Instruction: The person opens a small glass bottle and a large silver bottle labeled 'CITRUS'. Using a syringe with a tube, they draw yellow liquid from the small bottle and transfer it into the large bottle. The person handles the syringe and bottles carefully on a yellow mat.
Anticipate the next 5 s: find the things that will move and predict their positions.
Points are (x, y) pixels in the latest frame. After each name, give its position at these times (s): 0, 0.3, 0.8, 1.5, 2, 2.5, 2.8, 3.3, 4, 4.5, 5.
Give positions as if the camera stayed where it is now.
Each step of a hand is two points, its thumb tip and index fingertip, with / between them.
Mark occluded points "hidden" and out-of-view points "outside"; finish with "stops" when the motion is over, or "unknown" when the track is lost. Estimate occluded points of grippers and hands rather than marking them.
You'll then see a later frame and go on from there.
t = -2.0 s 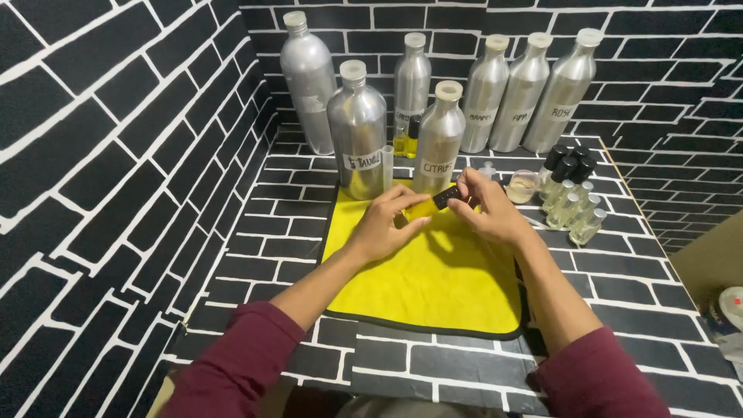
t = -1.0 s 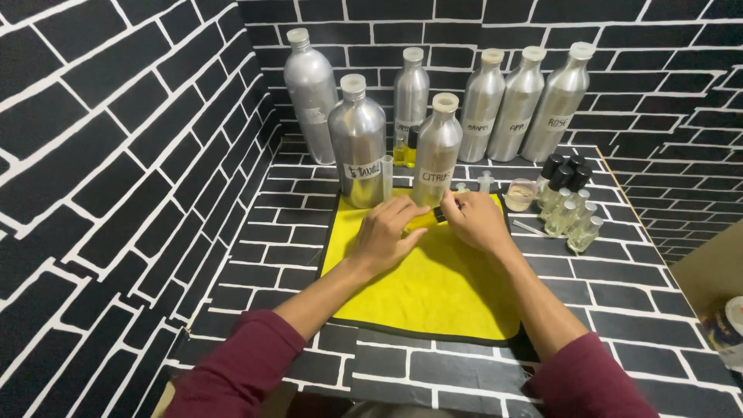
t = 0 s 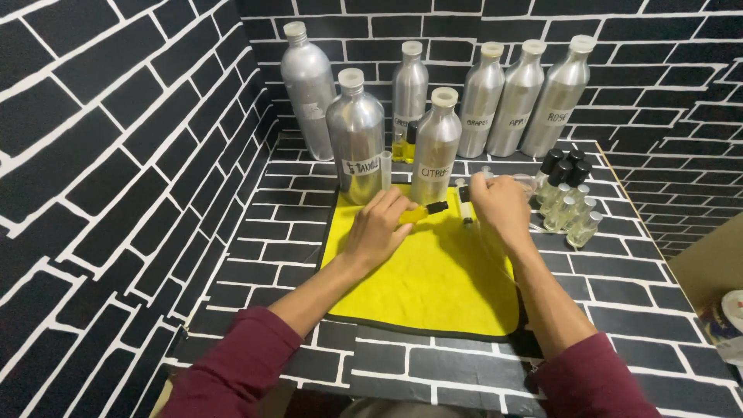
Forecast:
small spray bottle of yellow liquid: (420, 212) (424, 222) (424, 230) (426, 228) (426, 227) (428, 225) (426, 224) (426, 224) (427, 224) (423, 218) (403, 209)
left hand: (413, 225)/(414, 208) (419, 230)/(418, 217) (423, 227)/(425, 217) (427, 237)/(429, 220) (429, 230)/(428, 215) (427, 225)/(427, 213) (427, 235)/(428, 205) (428, 235)/(427, 209) (426, 228)/(429, 208) (427, 230)/(423, 213) (423, 206)/(408, 205)
right hand: (479, 186)/(477, 211) (473, 181)/(474, 212) (469, 185)/(471, 209) (466, 187)/(467, 206) (458, 185)/(465, 202) (457, 186)/(468, 202) (457, 186)/(467, 200) (458, 185)/(468, 200) (458, 189)/(465, 208) stops

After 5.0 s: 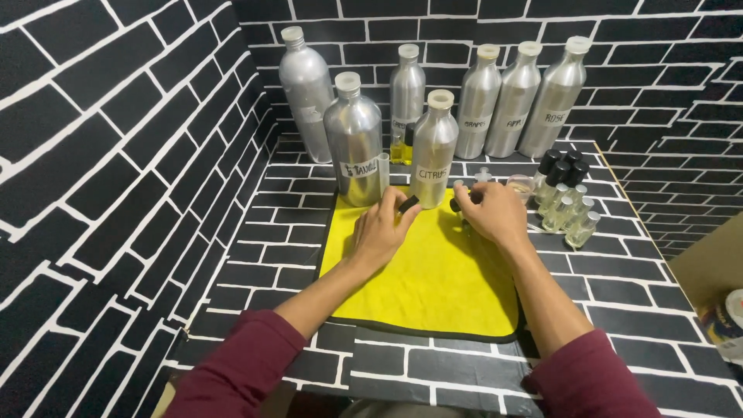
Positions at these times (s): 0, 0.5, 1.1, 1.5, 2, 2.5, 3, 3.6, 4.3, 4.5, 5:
small spray bottle of yellow liquid: (402, 210) (400, 208) (407, 201) (411, 205) (412, 224) (414, 213) (408, 211) (408, 203) stops
left hand: (421, 207)/(406, 207) (416, 196)/(419, 206) (421, 198)/(423, 201) (408, 201)/(421, 200) (422, 225)/(420, 225) (428, 220)/(428, 212) (413, 183)/(430, 200) (404, 166)/(421, 206) (405, 169)/(417, 211) stops
right hand: (453, 190)/(463, 209) (453, 188)/(462, 207) (442, 209)/(457, 204) (447, 213)/(445, 194) (450, 213)/(446, 198) (449, 214)/(446, 198) (447, 214)/(439, 196) stops

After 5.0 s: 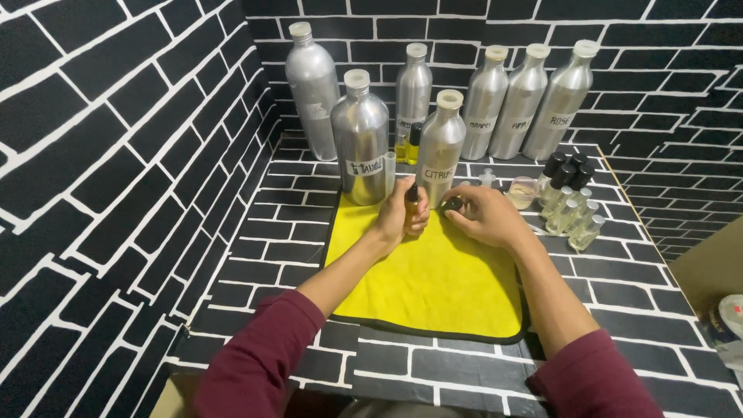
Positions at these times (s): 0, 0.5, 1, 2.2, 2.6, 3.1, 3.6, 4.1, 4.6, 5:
small spray bottle of yellow liquid: (411, 206) (413, 204) (428, 204) (453, 197) (481, 181) (494, 179) (495, 180) (494, 177) (505, 171) (510, 170)
black bottle cap: (453, 203) (452, 203) (453, 208) (453, 212) (453, 212) (453, 213) (435, 220) stops
left hand: (412, 170)/(422, 213) (415, 173)/(425, 213) (444, 195)/(436, 204) (447, 196)/(441, 184) (452, 220)/(451, 194) (454, 220)/(450, 214) (444, 224)/(450, 214) (438, 227)/(444, 210) stops
right hand: (449, 215)/(442, 199) (449, 218)/(443, 200) (454, 222)/(449, 201) (454, 208)/(449, 190) (472, 196)/(479, 173) (481, 191)/(482, 174) (483, 190)/(483, 148) (485, 183)/(486, 145) (496, 172)/(498, 142) (495, 169)/(502, 140)

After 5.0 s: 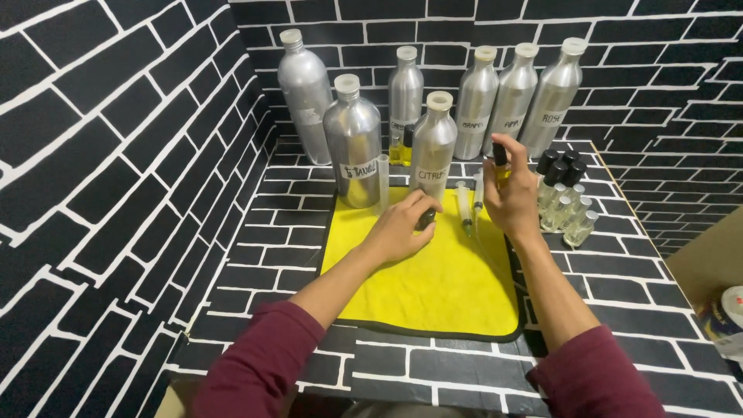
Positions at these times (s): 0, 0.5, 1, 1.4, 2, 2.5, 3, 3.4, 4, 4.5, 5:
small spray bottle of yellow liquid: (502, 167) (499, 170) (499, 171) (499, 169) (466, 203) (453, 210) (450, 210) (443, 210) hidden hidden hidden
black bottle cap: (426, 218) (425, 218) (426, 218) (425, 218) (425, 203) (431, 211) (430, 209) (423, 203) hidden hidden hidden
left hand: (434, 228)/(439, 213) (434, 228)/(440, 212) (433, 228)/(441, 213) (433, 229)/(440, 214) (424, 207)/(419, 194) (430, 221)/(424, 205) (433, 216)/(428, 199) (427, 205)/(426, 191) (367, 178)/(382, 187) (341, 168)/(360, 183) (347, 166)/(360, 176)
right hand: (487, 167)/(492, 138) (487, 170)/(491, 141) (487, 173)/(493, 139) (489, 170)/(493, 141) (478, 211)/(468, 193) (463, 217)/(451, 199) (450, 221)/(442, 200) (450, 227)/(443, 206) (457, 212)/(451, 206) (461, 206)/(455, 200) (463, 205)/(457, 200)

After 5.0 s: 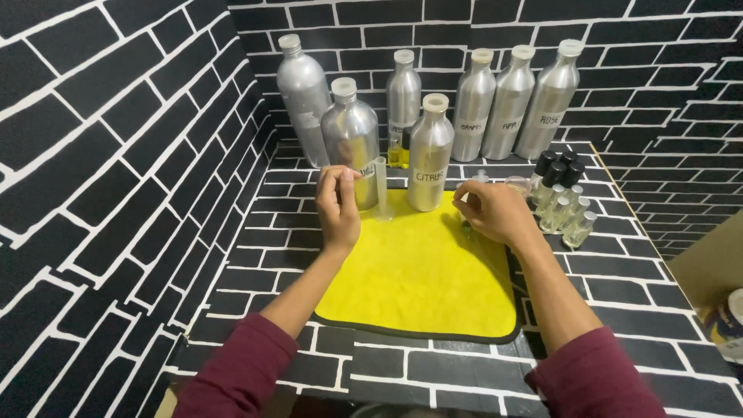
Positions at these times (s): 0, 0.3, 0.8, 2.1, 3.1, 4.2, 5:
small clear glass bottle: (578, 230) (578, 230) (578, 230) (525, 223) (469, 209) (420, 210) (423, 219)
left hand: (344, 170)/(358, 179) (398, 202)/(394, 201) (424, 236)/(427, 231) (419, 235)/(424, 228) (420, 232)/(421, 197) (417, 211)/(418, 204) (428, 233)/(420, 223)
right hand: (462, 208)/(456, 203) (469, 205)/(463, 199) (521, 191)/(524, 187) (532, 214)/(544, 199) (461, 207)/(462, 196) (436, 203)/(436, 220) (443, 199)/(444, 214)

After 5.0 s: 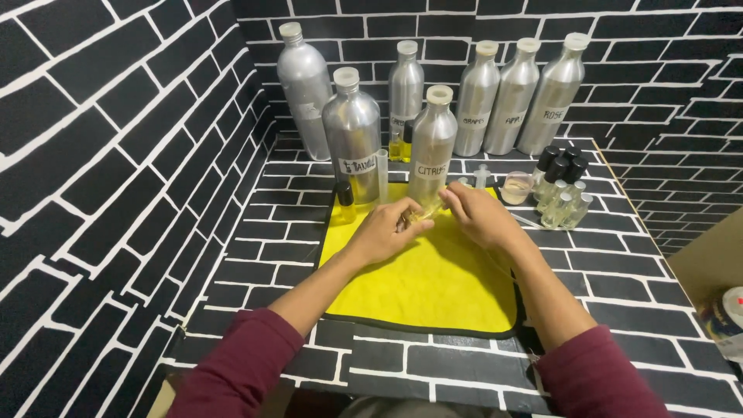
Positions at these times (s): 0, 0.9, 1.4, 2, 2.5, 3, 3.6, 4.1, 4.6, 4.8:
small clear glass bottle: (425, 214) (419, 209) (416, 208) (411, 217) (414, 218) (421, 214) (422, 213) (423, 220) (424, 228) (428, 230)
left hand: (430, 228)/(422, 217) (419, 224)/(414, 204) (427, 219)/(419, 195) (428, 225)/(426, 204) (430, 228)/(425, 216) (429, 226)/(431, 208) (431, 224)/(430, 206) (431, 234)/(426, 225) (434, 237)/(426, 226) (434, 240)/(426, 231)
right hand: (446, 194)/(446, 208) (451, 221)/(444, 203) (436, 198)/(444, 214) (432, 202)/(446, 214) (435, 205)/(449, 215) (436, 196)/(444, 219) (437, 194)/(440, 220) (442, 198)/(453, 221) (435, 191)/(452, 231) (436, 194)/(447, 233)

